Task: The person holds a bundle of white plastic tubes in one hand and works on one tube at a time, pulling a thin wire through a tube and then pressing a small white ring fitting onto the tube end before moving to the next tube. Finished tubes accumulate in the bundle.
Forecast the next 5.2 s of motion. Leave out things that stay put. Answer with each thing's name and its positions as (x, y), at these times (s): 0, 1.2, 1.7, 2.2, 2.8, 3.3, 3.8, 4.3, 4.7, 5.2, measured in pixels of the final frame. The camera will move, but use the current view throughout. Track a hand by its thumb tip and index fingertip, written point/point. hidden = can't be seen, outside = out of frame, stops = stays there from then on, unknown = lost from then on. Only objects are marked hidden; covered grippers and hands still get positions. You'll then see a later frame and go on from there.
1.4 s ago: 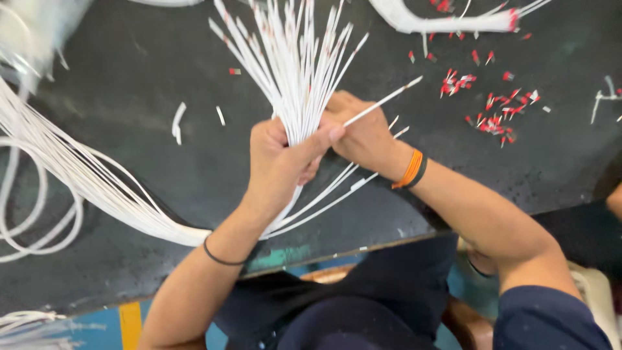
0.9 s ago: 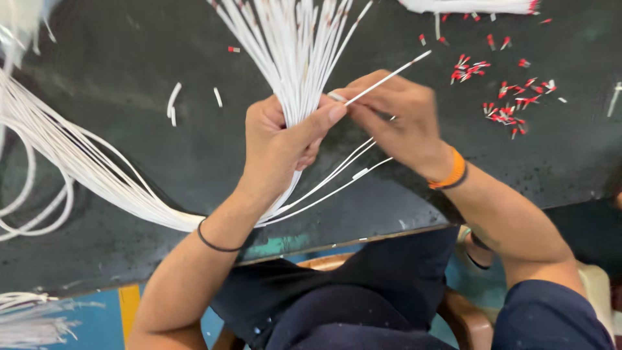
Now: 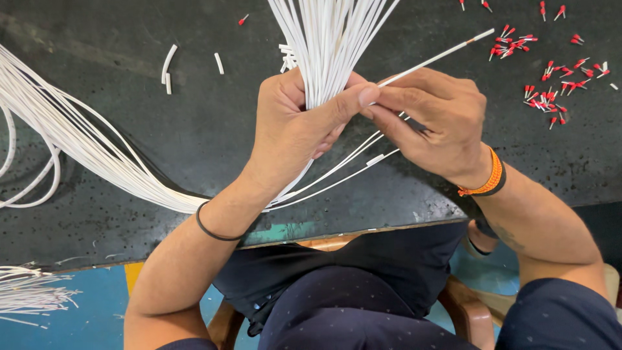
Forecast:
bundle of white wires: (325, 92) (307, 97) (303, 97) (327, 107) (303, 108) (303, 113) (301, 117) (303, 114) (304, 112) (306, 110)
single white wire: (418, 67) (411, 66) (411, 72) (416, 109) (402, 101) (403, 110) (406, 120) (405, 111) stops
small white marker sleeve: hidden (421, 107) (406, 109) (437, 81) (483, 38) (503, 45) (504, 61) (512, 75) (514, 83) (491, 80)
left hand: (362, 92)/(367, 94) (352, 96)/(349, 102) (343, 103)/(343, 103) (362, 120)/(366, 118) (340, 118)/(339, 114) (339, 126)/(336, 119) (339, 132)/(336, 125) (338, 125)/(338, 121) (339, 120)/(337, 118) (344, 122)/(343, 118)
right hand: (367, 104)/(370, 90) (423, 103)/(434, 91) (413, 114)/(421, 99) (356, 128)/(361, 113) (516, 30)/(485, 45) (534, 46)/(485, 67) (532, 63)/(490, 78) (542, 74)/(501, 84) (541, 85)/(506, 82) (492, 88)/(478, 86)

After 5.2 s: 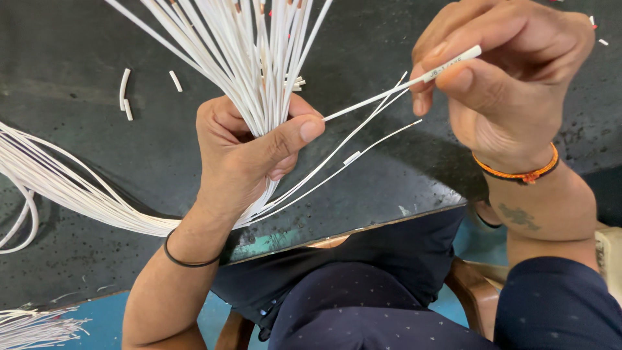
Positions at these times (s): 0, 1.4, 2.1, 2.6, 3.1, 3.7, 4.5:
bundle of white wires: (266, 120) (233, 91) (310, 108) (309, 102) (293, 107) (279, 98) (273, 109)
single white wire: (374, 99) (396, 148) hidden hidden (343, 109) stops
single white wire: hidden hidden hidden (367, 62) (380, 70) (380, 43) (375, 56)
left hand: (308, 126)/(307, 122) (248, 70)/(281, 91) (332, 118)/(345, 113) (331, 109)/(344, 112) (324, 108)/(334, 106) (326, 90)/(332, 84) (318, 99)/(322, 95)
right hand: (452, 73)/(442, 71) (464, 98)/(448, 103) (371, 103)/(368, 77) (360, 84)/(356, 84) (370, 90)/(368, 90) (319, 92)/(318, 71) (384, 78)/(390, 64)

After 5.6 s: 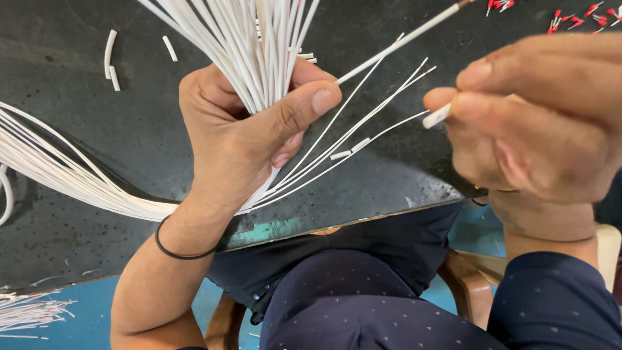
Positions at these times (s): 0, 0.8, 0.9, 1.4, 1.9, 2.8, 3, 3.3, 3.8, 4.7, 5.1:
bundle of white wires: (265, 99) (267, 112) (266, 112) (263, 105) (264, 103) (220, 84) (188, 70) hidden hidden (312, 66) (312, 70)
single white wire: (394, 47) (412, 90) (411, 89) (406, 72) (407, 72) (335, 81) hidden hidden hidden (420, 46) (423, 52)
small white marker sleeve: (438, 116) (491, 12) (491, 16) (508, 29) (506, 38) (398, 67) hidden hidden hidden (387, 61) (385, 70)
left hand: (318, 93)/(315, 95) (329, 118)/(325, 115) (327, 116)/(323, 114) (322, 105)/(318, 103) (319, 103)/(316, 100) (284, 99)/(278, 96) (249, 83)/(246, 87) (219, 55)/(218, 60) unknown
right hand: (439, 99)/(467, 104) (510, 44)/(517, 16) (511, 45)/(516, 18) (515, 45)/(523, 18) (515, 48)/(526, 17) (433, 69)/(426, 66) (369, 108)/(361, 70) (280, 105)/(283, 31) (279, 105)/(268, 92) (420, 55)/(405, 48) (442, 48)/(437, 44)

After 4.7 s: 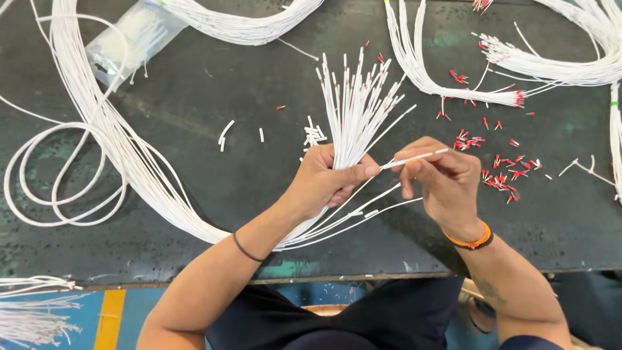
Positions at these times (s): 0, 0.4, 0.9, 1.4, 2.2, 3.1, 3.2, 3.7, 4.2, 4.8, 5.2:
bundle of white wires: (346, 158) (347, 159) (310, 130) (347, 157) (350, 165) (336, 155) (336, 155) (327, 154) (318, 157) stops
single white wire: (413, 158) (415, 161) (416, 164) hidden hidden hidden hidden (380, 177) stops
single white wire: hidden hidden hidden hidden (417, 153) (388, 141) (387, 142) (384, 139) (385, 144) stops
small white marker sleeve: (393, 164) (391, 167) (296, 233) hidden hidden hidden hidden hidden hidden hidden hidden
small white marker sleeve: hidden hidden hidden hidden hidden hidden hidden (403, 146) (436, 170) (435, 175) (438, 175)
left hand: (371, 170)/(371, 172) (366, 160)/(371, 169) (328, 118)/(341, 137) (365, 155)/(379, 159) (374, 169)/(380, 172) (362, 155)/(365, 160) (365, 153)/(366, 163) (356, 151)/(358, 157) (347, 156)/(347, 162) stops
right hand: (413, 163)/(404, 158) (426, 160)/(423, 158) (445, 143)/(442, 151) (394, 155)/(404, 153) (418, 151)/(418, 158) (358, 157)/(357, 154) (358, 158)/(357, 155) (409, 156)/(412, 147) (429, 173)/(438, 169) stops

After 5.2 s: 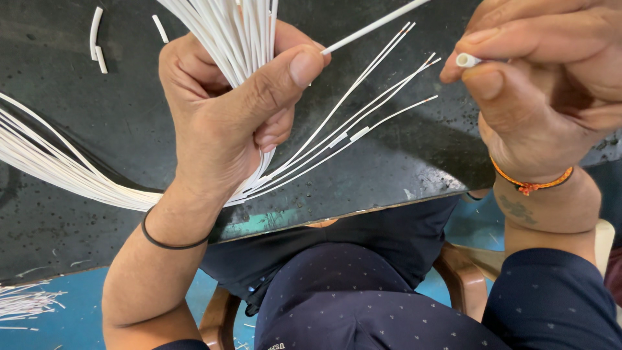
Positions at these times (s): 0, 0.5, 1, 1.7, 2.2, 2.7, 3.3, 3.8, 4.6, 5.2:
bundle of white wires: (249, 70) (253, 70) (254, 60) (262, 73) (263, 80) (262, 77) (265, 77) (280, 78) (289, 75) (232, 44)
single white wire: (375, 25) (385, 23) (377, 25) (395, 45) (391, 54) (389, 58) (395, 55) (411, 60) (424, 48) (451, 126)
small white marker sleeve: (468, 60) (408, 41) (396, 29) outside (486, 7) (499, 24) (484, 43) (410, 60) (371, 66) (385, 150)
left hand: (302, 59)/(306, 71) (305, 60)/(308, 66) (301, 61)/(308, 59) (310, 77)/(314, 72) (312, 83)/(315, 79) (309, 80)/(314, 78) (314, 79)/(316, 74) (325, 82)/(330, 72) (336, 78)/(342, 72) (272, 14)/(301, 45)
right hand: (460, 62)/(474, 41) (423, 55)/(428, 17) (402, 45)/(389, 12) outside (527, 4)/(493, 19) (544, 24)/(509, 30) (467, 48)/(506, 23) (417, 79)/(442, 32) (459, 52)/(454, 24) (550, 80)/(523, 74)

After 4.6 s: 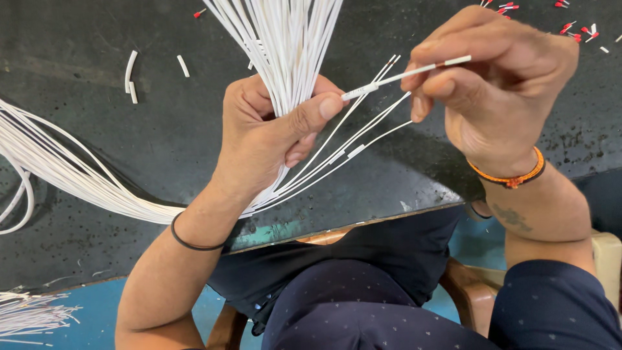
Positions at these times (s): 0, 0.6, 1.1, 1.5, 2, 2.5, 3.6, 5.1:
bundle of white wires: (291, 101) (243, 77) (245, 83) (293, 100) (265, 79) (328, 112) (288, 91) (261, 93)
single white wire: (403, 76) (425, 141) (429, 107) (446, 95) (347, 83) hidden hidden (345, 98)
single white wire: hidden hidden hidden hidden hidden (398, 57) (359, 51) (329, 56)
small white marker sleeve: (360, 91) (377, 163) hidden hidden hidden hidden hidden hidden
left hand: (330, 103)/(336, 97) (275, 53)/(300, 76) (283, 62)/(301, 82) (338, 93)/(344, 99) (300, 67)/(327, 78) (362, 121)/(372, 109) (325, 80)/(331, 84) (301, 79)/(308, 93)
right hand: (431, 78)/(427, 56) (510, 99)/(489, 94) (505, 87)/(487, 88) (515, 65)/(488, 77) (412, 66)/(453, 56) (390, 86)/(397, 66) (335, 79)/(332, 64) (453, 77)/(449, 73)

